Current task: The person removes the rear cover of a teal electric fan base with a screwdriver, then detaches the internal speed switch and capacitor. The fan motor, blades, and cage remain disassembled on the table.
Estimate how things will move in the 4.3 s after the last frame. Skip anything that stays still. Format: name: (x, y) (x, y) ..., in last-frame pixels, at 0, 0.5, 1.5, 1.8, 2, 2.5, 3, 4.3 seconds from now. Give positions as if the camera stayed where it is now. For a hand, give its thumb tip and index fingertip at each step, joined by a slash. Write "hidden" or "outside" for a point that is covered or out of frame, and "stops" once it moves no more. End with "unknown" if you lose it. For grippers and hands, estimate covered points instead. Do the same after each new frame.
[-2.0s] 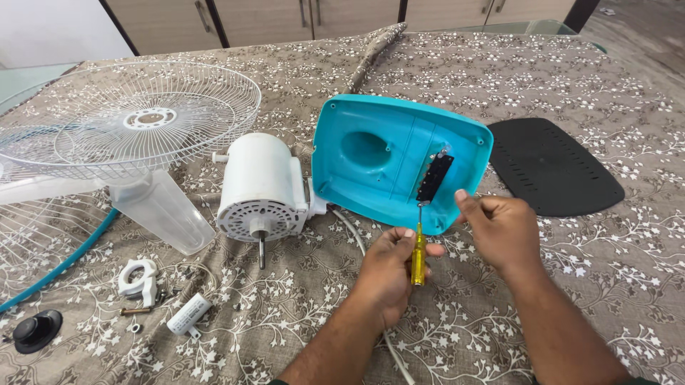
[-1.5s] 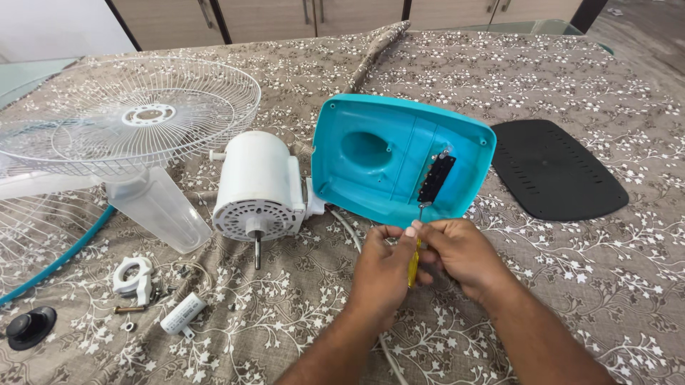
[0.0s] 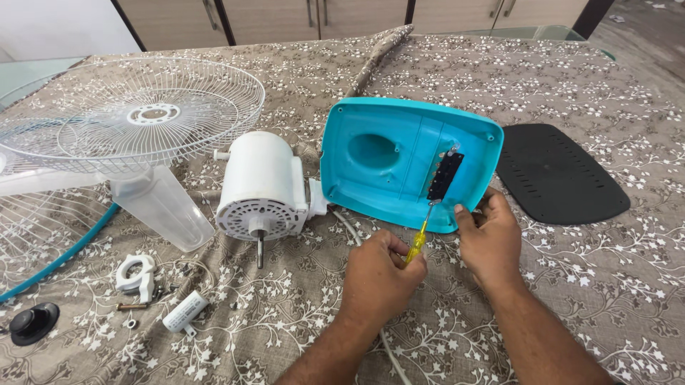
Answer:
teal plastic fan base: (411, 163) (411, 162) (410, 162) (410, 161) (409, 162) (408, 160) (409, 160) (425, 167)
yellow-handled screwdriver: (420, 238) (422, 234) (420, 239) (420, 235) (422, 237) (417, 251) (418, 246) (346, 209)
left hand: (422, 261)/(403, 255) (422, 245)/(415, 258) (416, 237)/(423, 250) (426, 241)/(428, 254) (424, 238)/(419, 239) (423, 234)/(424, 244) (427, 234)/(425, 246) (352, 217)/(348, 208)
right hand: (457, 207)/(468, 189) (458, 208)/(467, 190) (457, 207)/(464, 191) (456, 207)/(463, 190) (455, 208)/(462, 191) (453, 208)/(461, 192) (453, 208)/(462, 192) (443, 211)/(461, 206)

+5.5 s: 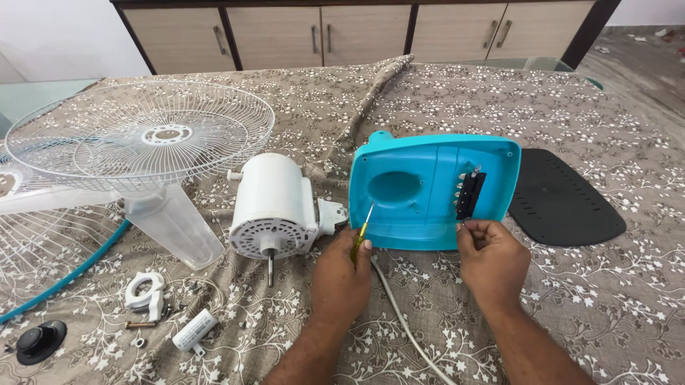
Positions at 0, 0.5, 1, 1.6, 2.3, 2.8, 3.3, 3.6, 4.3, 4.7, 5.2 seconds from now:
yellow-handled screwdriver: (360, 236) (361, 234) (360, 235) (359, 235) (363, 241) (230, 285) (189, 318) (289, 280) (484, 215) (488, 207) (487, 220)
left hand: (367, 238)/(359, 226) (367, 240)/(359, 228) (367, 241)/(357, 228) (365, 239)/(359, 230) (362, 252)/(352, 240) (232, 299)/(225, 284) (198, 325)/(197, 313) (298, 296)/(299, 280) (380, 250)/(335, 208) (365, 236)/(343, 205) (369, 239)/(354, 223)
right hand: (462, 225)/(467, 227) (459, 224)/(469, 233) (455, 228)/(468, 229) (456, 224)/(465, 228) (421, 250)/(427, 245) (300, 323)/(296, 312) (274, 361)/(256, 331) (304, 347)/(303, 313) (493, 219)/(470, 215) (494, 218)/(484, 215) (495, 220)/(473, 211)

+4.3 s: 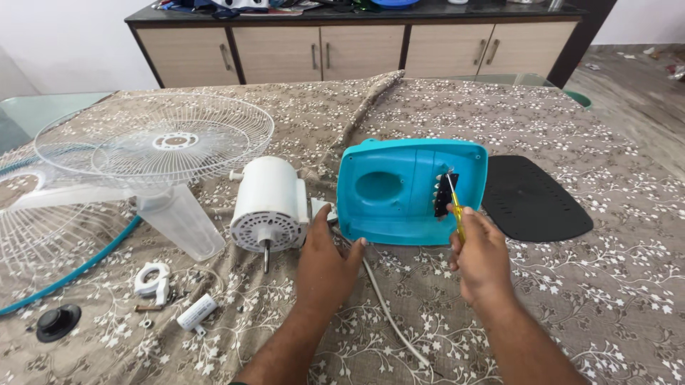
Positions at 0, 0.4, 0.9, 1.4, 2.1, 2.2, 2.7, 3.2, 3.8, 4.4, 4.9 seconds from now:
yellow-handled screwdriver: (457, 209) (460, 201) (459, 213) (457, 211) (466, 201) (465, 200) (469, 194) (470, 190) (462, 185) (464, 190) (459, 190)
left hand: (363, 239)/(323, 201) (352, 229)/(332, 202) (354, 232)/(341, 218) (355, 236)/(336, 206) (351, 237)/(334, 204) (351, 238)/(334, 205) (352, 238)/(336, 206) (352, 241)/(330, 207) stops
right hand: (464, 212)/(446, 210) (466, 211)/(458, 209) (466, 212)/(448, 205) (468, 209)/(442, 204) (470, 194)/(468, 198) (468, 195)/(466, 198) (459, 197)/(466, 186) (461, 187)/(491, 174) (460, 186)/(490, 177) (458, 189)/(486, 171) (449, 189)/(479, 171)

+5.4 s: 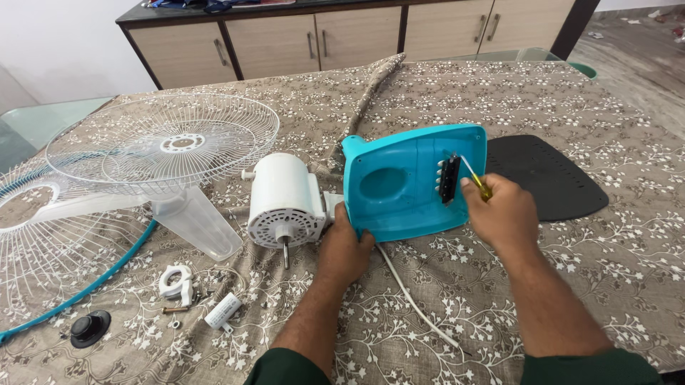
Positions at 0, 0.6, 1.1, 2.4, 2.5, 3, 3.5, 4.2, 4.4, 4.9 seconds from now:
teal plastic fan base: (414, 184) (413, 183) (413, 183) (416, 184) (415, 183) (419, 185) (427, 178) stops
yellow-handled screwdriver: (478, 182) (470, 156) (470, 157) (465, 185) (457, 186) (465, 194) (416, 237) (402, 246) (404, 248) (397, 259)
black speed switch with white buttons: (448, 180) (446, 183) (445, 183) (448, 177) (449, 174) (452, 183) (397, 246) (383, 260) (394, 269) (394, 282)
left hand: (369, 233)/(346, 203) (368, 233)/(349, 203) (368, 233)/(349, 205) (369, 233)/(351, 205) (368, 232)/(350, 204) (370, 231)/(351, 204) (370, 229)/(349, 186) (367, 252)/(352, 226) (389, 272)/(386, 253) (364, 282)/(359, 279)
right hand: (465, 185)/(474, 195) (451, 156)/(459, 157) (453, 160)/(459, 152) (445, 183)/(451, 180) (440, 187)/(446, 181) (444, 200)/(447, 195) (402, 246)/(400, 247) (386, 257)/(384, 256) (389, 258)/(385, 259) (383, 269)/(387, 271)

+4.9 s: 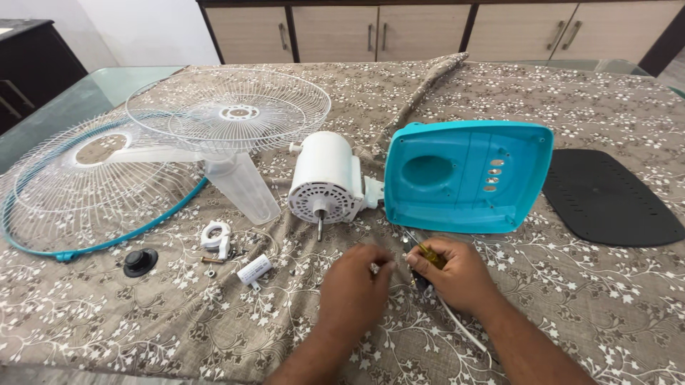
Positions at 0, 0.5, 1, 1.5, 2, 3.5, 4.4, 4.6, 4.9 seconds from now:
teal plastic fan base: (466, 176) (466, 176) (466, 176) (466, 176) (466, 176) (455, 174) (441, 142) (422, 149) (439, 162)
yellow-handled screwdriver: (426, 251) (433, 244) (421, 256) (412, 256) (356, 258) stops
black speed switch with white buttons: (418, 276) (419, 265) (384, 270) (342, 249) (399, 263) (516, 210) (477, 215) (437, 228) (428, 248)
left hand: (389, 267)/(385, 263) (294, 274)/(292, 268) (393, 299)/(362, 245) (350, 257)/(336, 242) (392, 277)/(394, 251) (415, 237)/(395, 196) (452, 269)/(407, 195) (429, 240)/(375, 190) (400, 222)/(380, 192)
right hand: (410, 260)/(412, 264) (419, 250)/(413, 246) (414, 269)/(400, 261) (413, 267)/(413, 224) (408, 275)/(409, 241) (534, 207)/(510, 203) (496, 209)/(463, 203) (456, 226)/(425, 227) (445, 241)/(416, 239)

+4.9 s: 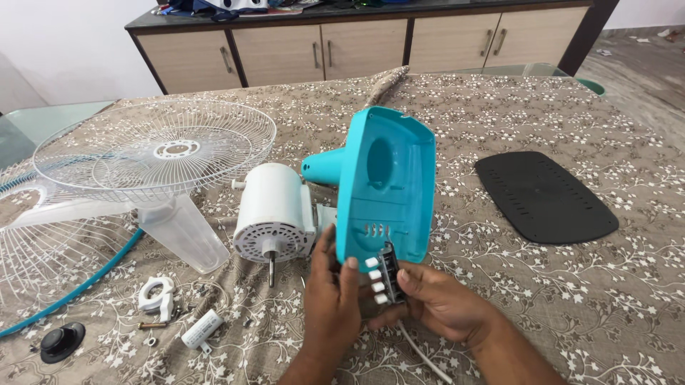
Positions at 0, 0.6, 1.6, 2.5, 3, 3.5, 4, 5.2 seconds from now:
teal plastic fan base: (383, 190) (411, 206) (440, 221) (443, 224) (434, 220) (430, 220) stops
black speed switch with white buttons: (386, 277) (400, 248) (406, 231) (405, 234) (395, 229) (390, 231) (389, 230) (384, 227)
left hand: (351, 258)/(329, 225) (328, 246)/(323, 218) (379, 276)/(363, 234) (379, 278)/(361, 230) (380, 282)/(359, 224) (382, 290)/(382, 232) (384, 288)/(380, 230) (351, 276)/(343, 241)
right hand: (402, 269)/(374, 268) (398, 264)/(400, 265) (410, 251)/(410, 236) (402, 252)/(416, 241) (399, 256)/(408, 243) (396, 256)/(402, 250) (393, 254)/(400, 248) (473, 226)/(494, 217)

